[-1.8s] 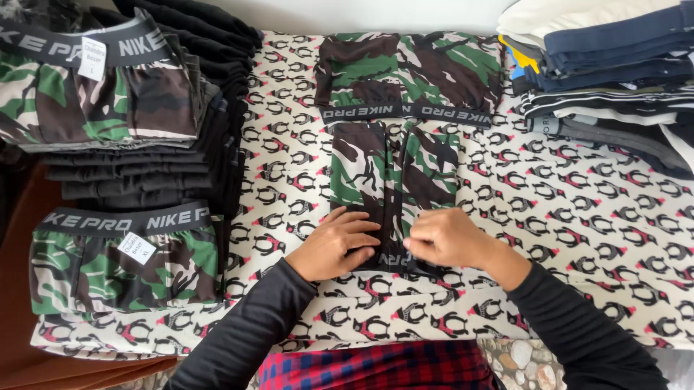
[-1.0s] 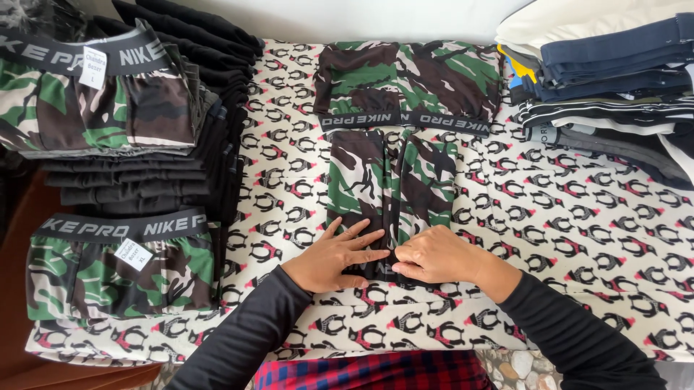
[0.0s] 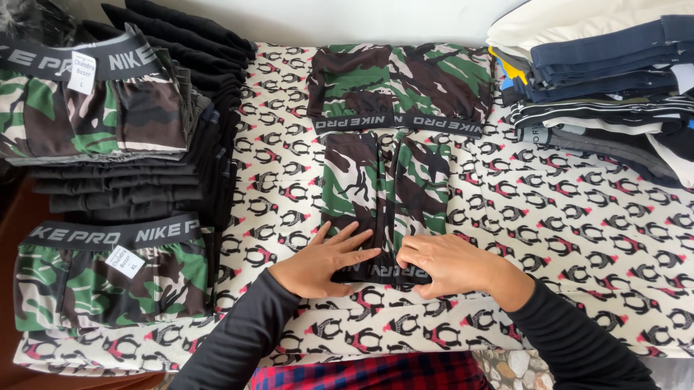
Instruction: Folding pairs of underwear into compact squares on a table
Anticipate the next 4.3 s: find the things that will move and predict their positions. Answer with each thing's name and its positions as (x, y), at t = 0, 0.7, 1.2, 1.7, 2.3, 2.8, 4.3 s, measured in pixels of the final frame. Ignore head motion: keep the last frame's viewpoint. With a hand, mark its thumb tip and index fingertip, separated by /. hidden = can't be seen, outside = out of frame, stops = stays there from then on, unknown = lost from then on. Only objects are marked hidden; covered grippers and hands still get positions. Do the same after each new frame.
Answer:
camouflage Nike Pro boxer briefs: (385, 206) (384, 203) (381, 234) (386, 208) (382, 198) stops
left hand: (349, 289)/(376, 253) (327, 262)/(345, 259) (336, 274)/(341, 282) (341, 184)/(332, 195) (331, 177)/(327, 177) (333, 173)/(321, 167) (328, 235)/(320, 233)
right hand: (420, 289)/(413, 267) (438, 264)/(415, 259) (442, 282)/(434, 287) (432, 178)/(433, 170) (424, 172)/(432, 150) (425, 170)/(434, 148) (428, 228)/(436, 229)

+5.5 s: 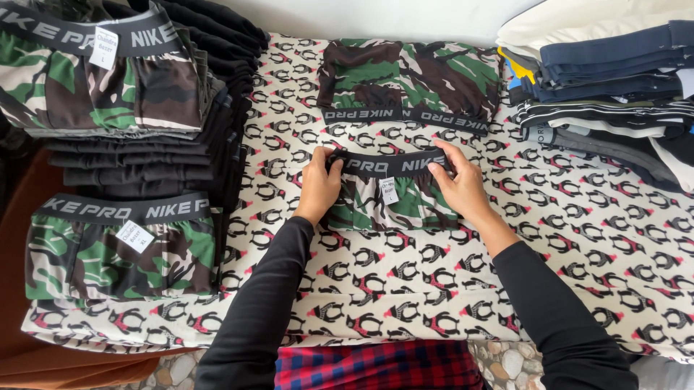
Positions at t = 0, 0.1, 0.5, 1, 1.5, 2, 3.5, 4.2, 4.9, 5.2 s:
left hand: (341, 161)/(335, 155) (341, 162)/(334, 157) (340, 161)/(330, 151) (338, 163)/(337, 143) (386, 203)/(373, 170) (385, 202)/(373, 170) unknown
right hand: (432, 166)/(436, 141) (431, 166)/(436, 146) (431, 161)/(438, 145) (432, 156)/(436, 135) (407, 182)/(412, 158) (413, 179)/(412, 157) (432, 164)/(422, 155) (404, 188)/(408, 163) (399, 201)/(391, 185) (396, 198)/(390, 192)

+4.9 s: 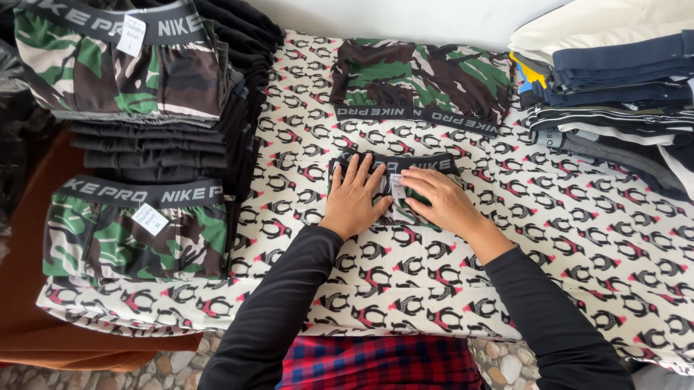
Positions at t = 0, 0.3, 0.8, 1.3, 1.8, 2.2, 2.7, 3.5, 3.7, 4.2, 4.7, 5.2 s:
right hand: (407, 198)/(400, 182) (405, 195)/(400, 188) (409, 193)/(402, 184) (420, 182)/(419, 157) (431, 170)/(433, 149) (444, 162)/(449, 155) (437, 169)/(438, 151) (446, 160)/(454, 148) (434, 163)/(436, 149) (413, 186)/(415, 161) (416, 185)/(417, 162) (430, 176)/(429, 156)

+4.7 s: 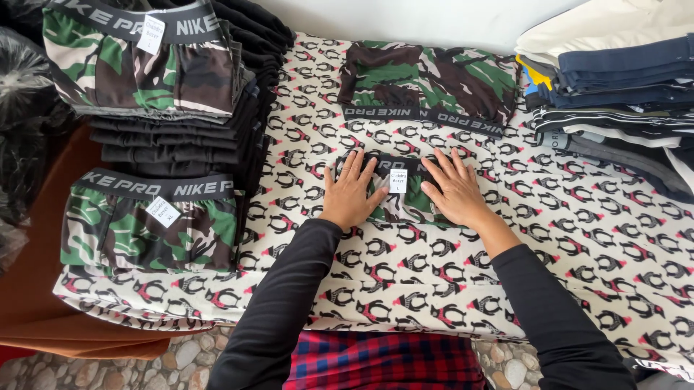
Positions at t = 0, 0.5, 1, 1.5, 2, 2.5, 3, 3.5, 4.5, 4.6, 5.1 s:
left hand: (386, 189)/(373, 159) (382, 182)/(371, 159) (364, 181)/(363, 156) (381, 196)/(392, 178) (388, 201)/(397, 177) (386, 200)/(393, 178) (386, 201)/(390, 179) (388, 201)/(389, 178) (345, 173)/(327, 158) (338, 171)/(318, 167) (344, 177)/(333, 158)
right hand: (423, 183)/(424, 161) (436, 175)/(436, 156) (421, 186)/(418, 172) (395, 198)/(391, 194) (410, 175)/(402, 162) (414, 174)/(408, 158) (416, 172)/(409, 157) (417, 173)/(409, 157) (438, 170)/(448, 150) (453, 167)/(466, 158) (450, 176)/(464, 156)

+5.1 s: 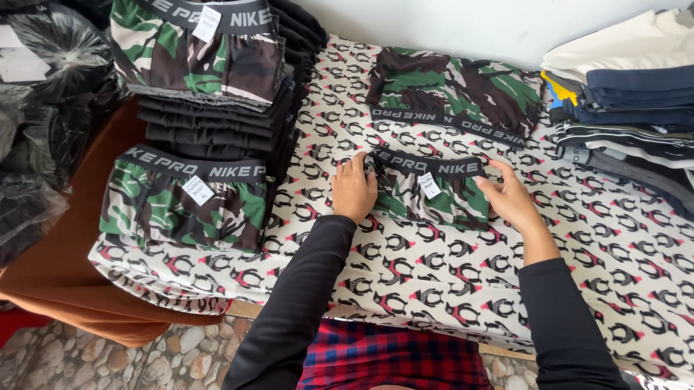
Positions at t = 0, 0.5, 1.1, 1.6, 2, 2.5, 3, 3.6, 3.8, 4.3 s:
camouflage Nike Pro boxer briefs: (428, 191) (432, 189) (264, 178) (205, 195) (191, 201) (188, 195) stops
camouflage Nike Pro boxer briefs: (453, 92) (453, 92) (453, 92) (453, 92) (453, 92) (453, 92) (460, 90) (448, 122) (443, 139) (437, 201)
left hand: (372, 174)/(364, 156) (370, 174)/(385, 168) (171, 163)/(192, 145) (126, 178)/(136, 163) (244, 150)/(231, 127) (373, 160)/(372, 143) (379, 137)/(376, 119) (358, 162)/(359, 162) (348, 179)/(345, 180) (326, 247)/(334, 242)
right hand: (476, 183)/(490, 165) (481, 188)/(470, 183) (328, 193)/(318, 166) (257, 221)/(248, 187) (264, 222)/(253, 187) (473, 162)/(483, 150) (494, 153)/(508, 146) (511, 181)/(512, 165) (518, 203)/(511, 195) (518, 291)/(513, 282)

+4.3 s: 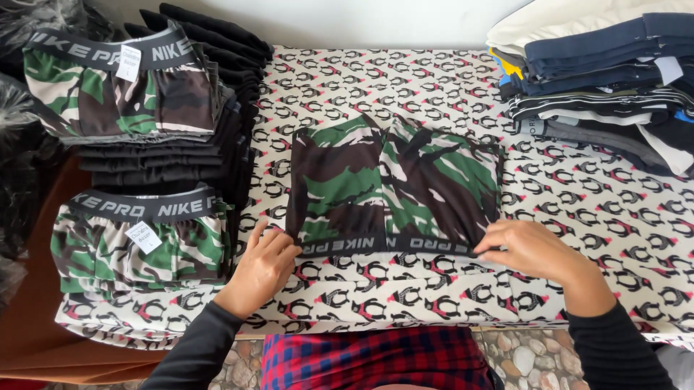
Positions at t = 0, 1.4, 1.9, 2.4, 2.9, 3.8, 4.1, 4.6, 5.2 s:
camouflage Nike Pro boxer briefs: (393, 190) (402, 192) (407, 192) (408, 193) (406, 192) (403, 192) (404, 192) (400, 191) (397, 186)
left hand: (290, 256)/(297, 250) (465, 255)/(458, 254) (469, 277)/(478, 260) (424, 216)/(426, 204) (328, 155)/(311, 147) (328, 154)/(329, 143) (403, 224)/(408, 201) stops
right hand: (486, 261)/(481, 253) (520, 149)/(515, 146) (449, 153)/(440, 150) (405, 171)/(414, 148) (400, 170)/(414, 146) (400, 172)/(415, 148) (402, 171)/(414, 148) (369, 131)/(379, 116) (339, 136)/(333, 131)

